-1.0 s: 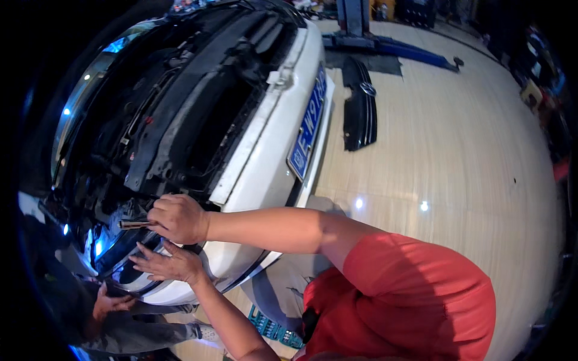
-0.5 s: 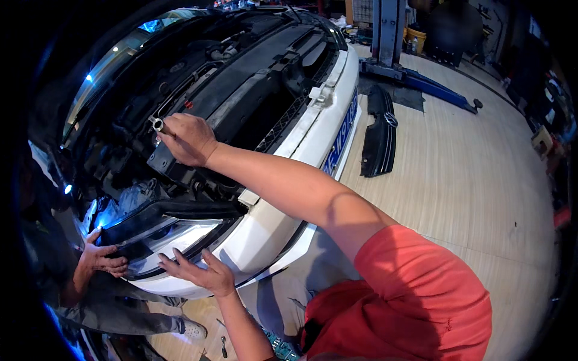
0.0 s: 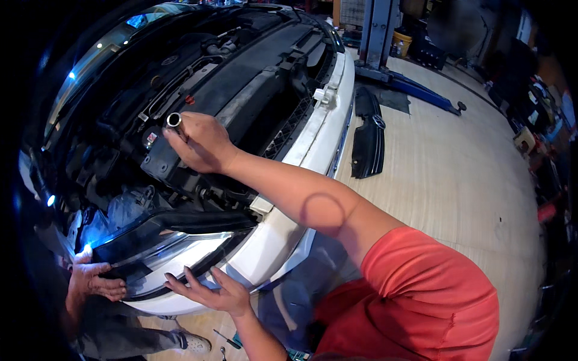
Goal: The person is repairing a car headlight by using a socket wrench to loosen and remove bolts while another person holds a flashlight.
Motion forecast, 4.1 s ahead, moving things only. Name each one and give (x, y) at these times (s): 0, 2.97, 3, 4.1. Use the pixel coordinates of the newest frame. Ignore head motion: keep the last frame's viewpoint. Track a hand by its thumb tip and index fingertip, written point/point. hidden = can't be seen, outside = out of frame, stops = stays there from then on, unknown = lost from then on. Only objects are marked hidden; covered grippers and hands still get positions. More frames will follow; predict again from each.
metal L-shaped socket wrench: (176, 125) (173, 90) (171, 92) (213, 43)
left hand: (209, 269)/(184, 266) (275, 358)/(262, 359) (269, 353)/(254, 353) (313, 272)/(307, 272)
right hand: (168, 136)/(176, 135) (169, 106)/(172, 100) (168, 107)/(171, 101) (193, 72)/(196, 69)

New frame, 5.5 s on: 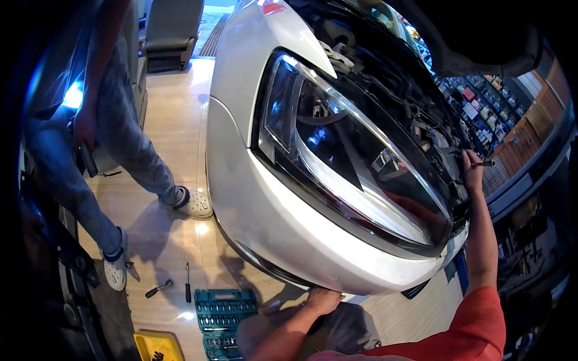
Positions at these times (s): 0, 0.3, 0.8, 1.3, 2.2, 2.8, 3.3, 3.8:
metal L-shaped socket wrench: (482, 164) (481, 162) (485, 165) (490, 175) (494, 170) (486, 182) (485, 188) (378, 327)
left hand: (342, 297)/(339, 287) (343, 299)/(338, 292) (216, 270)/(191, 255) (216, 277)/(188, 254) (211, 275)/(186, 253) (215, 273)/(185, 255) (202, 272)/(192, 267) (437, 300)/(432, 268)
right hand: (463, 152)/(463, 152) (463, 151)/(463, 152) (465, 153)/(464, 155) (469, 159)/(470, 165) (472, 154)/(468, 157) (468, 160)/(466, 164) (471, 162)/(469, 161) (409, 297)/(410, 293)

